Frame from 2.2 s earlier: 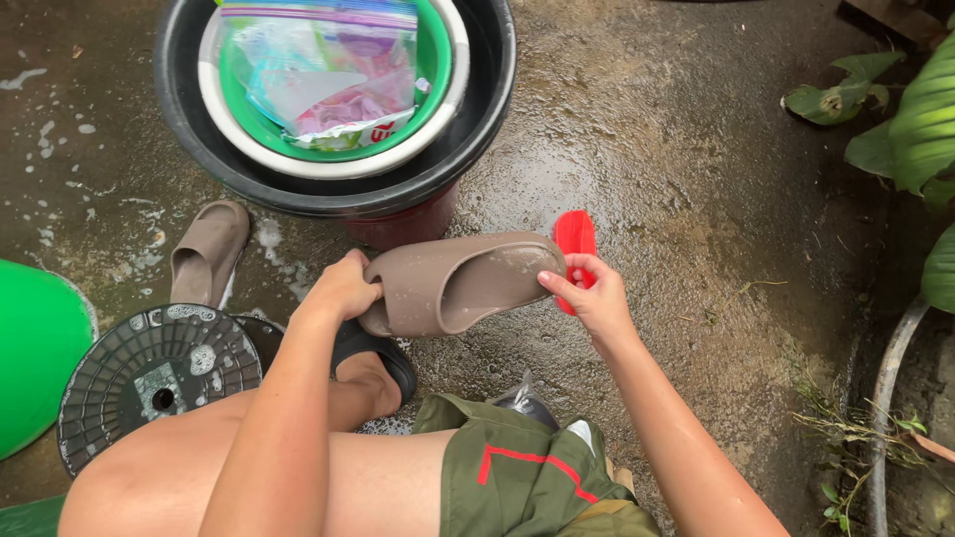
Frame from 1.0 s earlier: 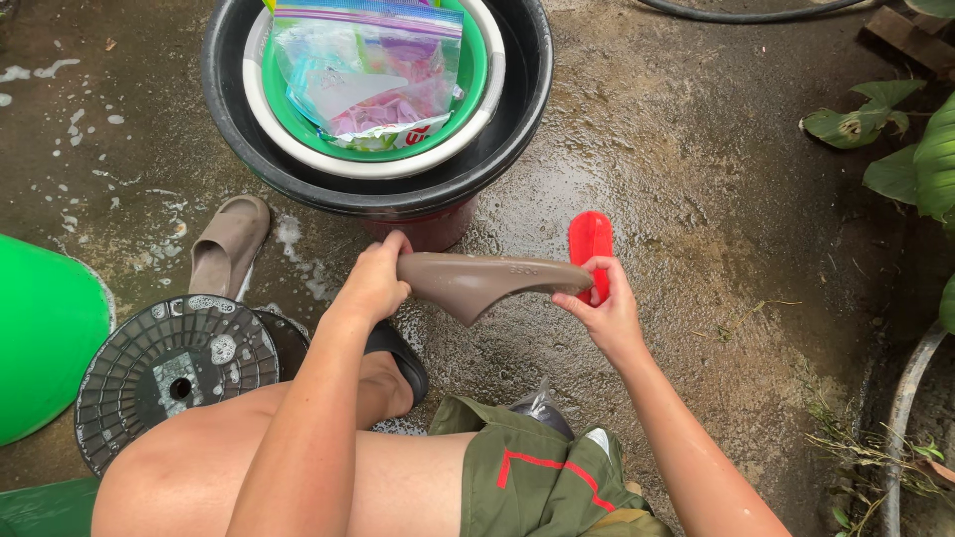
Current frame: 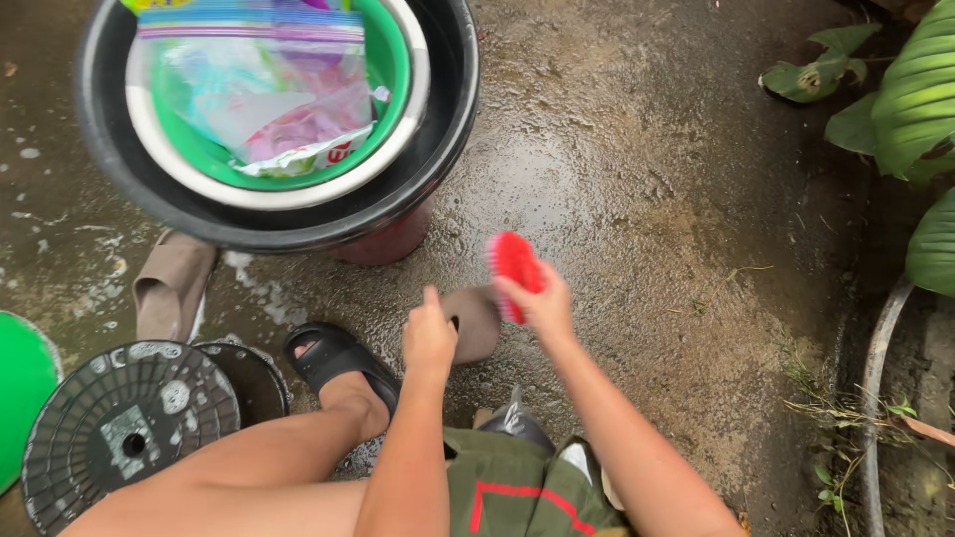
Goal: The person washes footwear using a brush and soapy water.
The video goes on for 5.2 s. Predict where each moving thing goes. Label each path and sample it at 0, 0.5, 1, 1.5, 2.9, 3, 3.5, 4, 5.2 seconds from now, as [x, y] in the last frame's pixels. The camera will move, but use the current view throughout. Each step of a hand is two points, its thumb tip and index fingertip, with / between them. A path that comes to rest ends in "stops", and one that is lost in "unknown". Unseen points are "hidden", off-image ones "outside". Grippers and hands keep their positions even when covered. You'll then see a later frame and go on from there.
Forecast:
taupe slide sandal: [469, 324] [435, 349] [433, 336] [431, 345] [441, 333] [442, 361] [439, 343] [440, 344] [439, 352]
red scrub brush: [515, 273] [440, 288] [475, 297] [444, 301] [469, 285] [441, 297] [463, 291] [470, 294] [446, 294]
left hand: [447, 321]/[435, 295] [416, 342]/[410, 324] [408, 341]/[402, 312] [411, 341]/[406, 313] [422, 332]/[407, 324] [426, 338]/[411, 333] stops
right hand: [500, 280]/[516, 259] [438, 307]/[456, 281] [453, 302]/[474, 278] [435, 320]/[456, 294] [454, 296]/[475, 279] [439, 309]/[466, 288] [452, 305]/[478, 284] [454, 303]/[480, 286] [431, 308]/[455, 289]

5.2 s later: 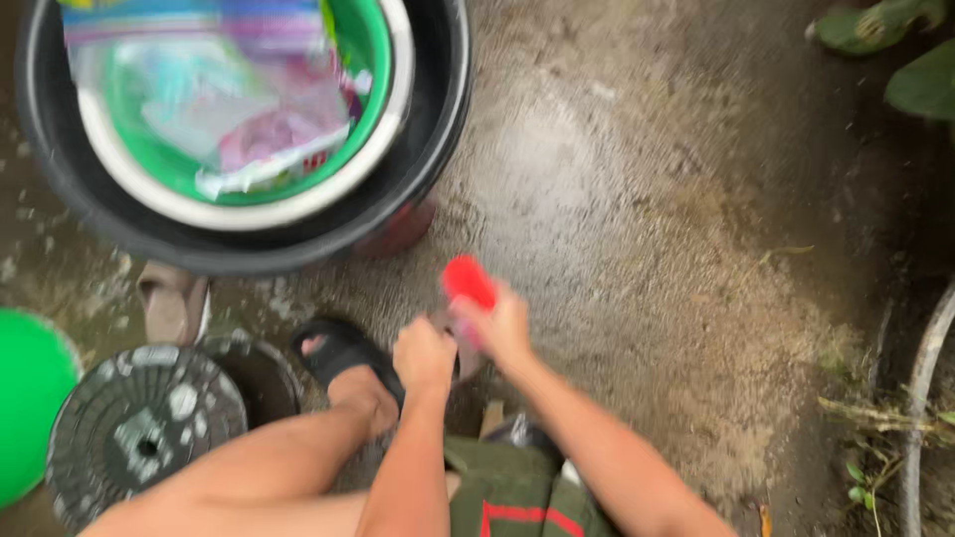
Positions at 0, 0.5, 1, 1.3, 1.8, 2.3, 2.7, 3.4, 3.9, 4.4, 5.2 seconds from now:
taupe slide sandal: [461, 351] [464, 367] [461, 340] [462, 340] [470, 338] [460, 332] [465, 332] [464, 344] [463, 342] [465, 319] [466, 333]
red scrub brush: [469, 292] [458, 302] [486, 287] [492, 289] [498, 279] [484, 279] [490, 274] [477, 294] [472, 292] [490, 273] [494, 283]
left hand: [446, 332]/[431, 328] [448, 331]/[430, 326] [447, 331]/[432, 323] [448, 331]/[434, 324] [449, 337]/[431, 332] [449, 327]/[429, 313] [450, 331]/[432, 319] [453, 320]/[437, 314] [451, 315]/[436, 311] [446, 321]/[430, 309] [444, 328]/[426, 318]
right hand: [453, 308]/[478, 285] [456, 295]/[473, 276] [471, 284]/[489, 271] [476, 282]/[492, 277] [478, 279]/[495, 277] [467, 289]/[477, 279] [475, 273]/[489, 271] [467, 296]/[484, 286] [466, 291]/[483, 283] [471, 277]/[492, 272] [470, 279]/[489, 277]

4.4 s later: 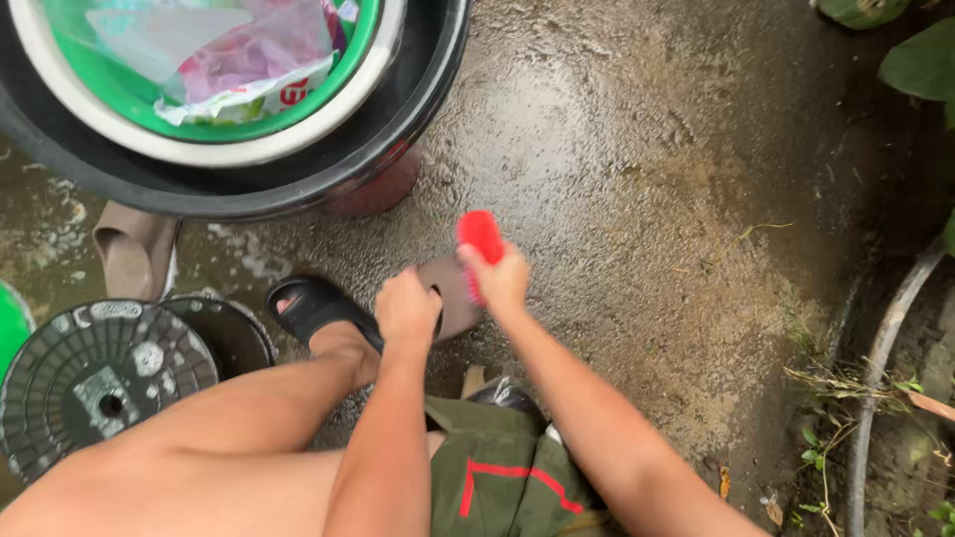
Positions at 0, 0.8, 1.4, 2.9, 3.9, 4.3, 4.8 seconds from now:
taupe slide sandal: [449, 294] [449, 308] [448, 306] [439, 325] [429, 327] stops
red scrub brush: [479, 249] [482, 260] [479, 254] [501, 285] [499, 304] [488, 296] [476, 304]
left hand: [430, 294]/[414, 281] [428, 301]/[410, 290] [427, 305]/[413, 287] [403, 324]/[413, 296] [394, 344]/[400, 313] [387, 335]/[395, 308] [392, 328]/[399, 305]
right hand: [459, 251]/[481, 249] [458, 253]/[477, 254] [459, 253]/[475, 254] [480, 273]/[495, 273] [478, 299]/[491, 301] [473, 298]/[484, 305] [477, 307]/[487, 307]

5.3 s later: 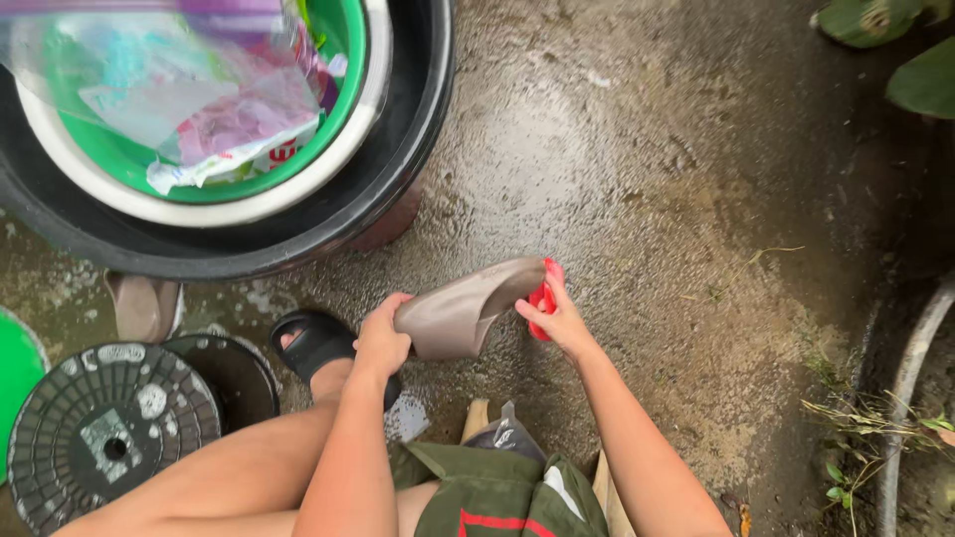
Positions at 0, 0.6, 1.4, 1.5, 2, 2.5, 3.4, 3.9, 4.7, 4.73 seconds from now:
taupe slide sandal: [464, 309] [519, 288] [471, 315] [473, 315] [419, 297] [173, 420] [163, 510] [163, 510] [179, 472] [182, 473]
red scrub brush: [545, 300] [587, 238] [596, 258] [542, 238] [609, 303] [279, 314] [213, 356] [189, 416] [143, 374] [141, 383]
left hand: [403, 338]/[413, 303] [518, 320]/[493, 258] [507, 294]/[493, 264] [510, 289]/[495, 258] [460, 286]/[465, 243] [206, 347]/[171, 329] [119, 525]/[146, 517] [68, 466]/[104, 441] [269, 455]/[187, 459] [271, 455]/[188, 459]
right hand: [522, 303]/[540, 270] [542, 286]/[562, 257] [574, 261]/[597, 232] [544, 262]/[565, 230] [602, 308]/[609, 279] [286, 331]/[282, 297] [196, 345]/[210, 347] [168, 417]/[180, 411] [153, 404]/[153, 362] [157, 414]/[151, 372]

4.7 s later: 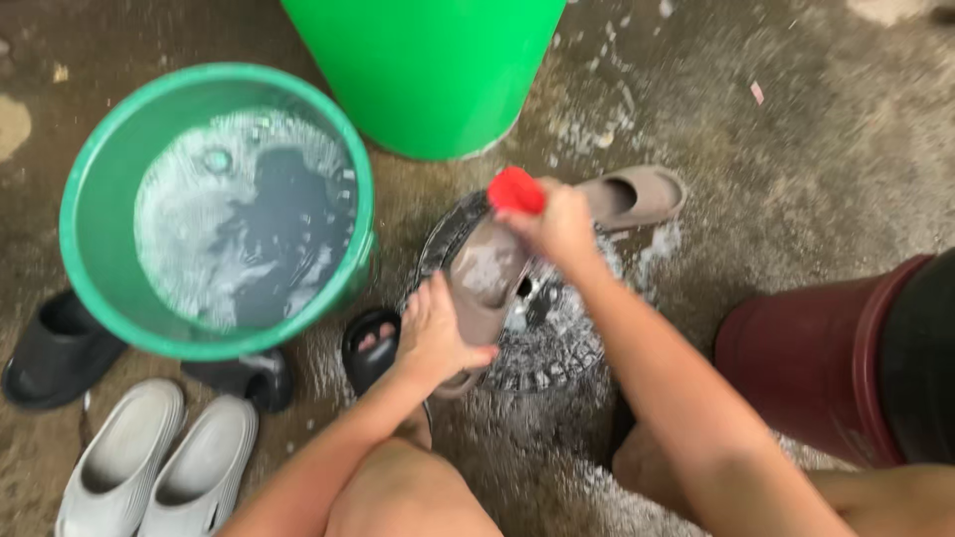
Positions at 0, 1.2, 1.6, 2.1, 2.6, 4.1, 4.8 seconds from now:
taupe slide sandal: [480, 295] [479, 291] [484, 288] [477, 300] [517, 291] [581, 289] [519, 264]
red scrub brush: [516, 195] [507, 224] [540, 195] [580, 213] [643, 250] [548, 187] [592, 248]
left hand: [494, 348]/[436, 263] [490, 354]/[431, 267] [495, 351]/[434, 265] [513, 275]/[447, 217] [548, 253]/[523, 196] [543, 239]/[553, 180] [456, 261]/[452, 212]
right hand: [497, 226]/[523, 196] [499, 258]/[504, 208] [513, 212]/[537, 184] [570, 209]/[584, 201] [651, 236]/[657, 222] [532, 240]/[574, 148] [557, 232]/[572, 191]

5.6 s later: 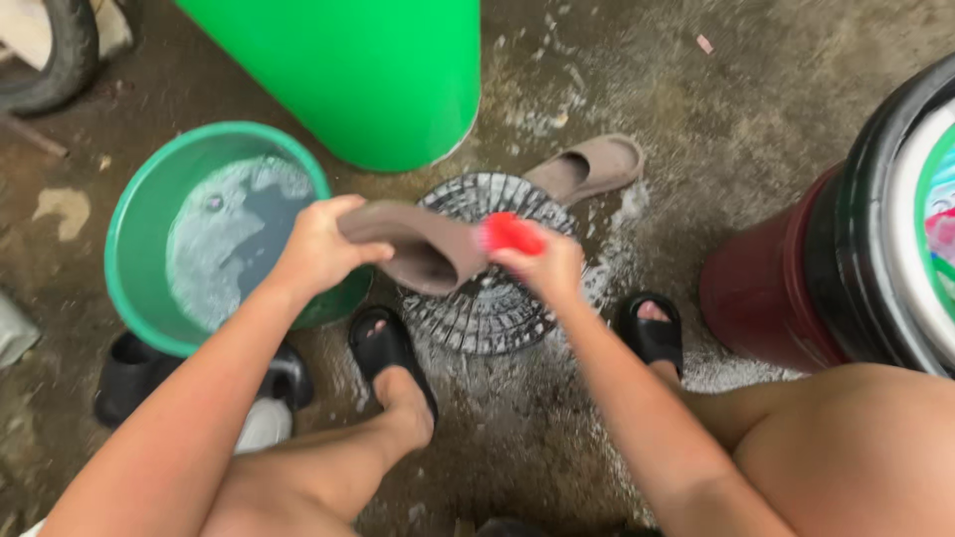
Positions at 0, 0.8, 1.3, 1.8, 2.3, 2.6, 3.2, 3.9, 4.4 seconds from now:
taupe slide sandal: [416, 243] [418, 262] [417, 259] [405, 256] [404, 258] [421, 274] [437, 297] [477, 317] [446, 320]
red scrub brush: [509, 239] [497, 237] [513, 235] [494, 214] [468, 205] [540, 238] [537, 205] [528, 225] [526, 260]
left hand: [389, 250]/[368, 205] [378, 271]/[375, 233] [376, 269]/[365, 233] [372, 269]/[359, 238] [371, 282]/[357, 252] [378, 318]/[355, 271] [392, 380]/[343, 307] [500, 319]/[479, 265] [457, 303]/[445, 272]
right hand: [486, 249]/[507, 216] [480, 244]/[495, 225] [484, 229]/[497, 210] [479, 212]/[495, 184] [455, 233]/[478, 201] [521, 239]/[562, 197] [524, 256]/[523, 231] [498, 301]/[498, 239] [501, 284]/[525, 225]

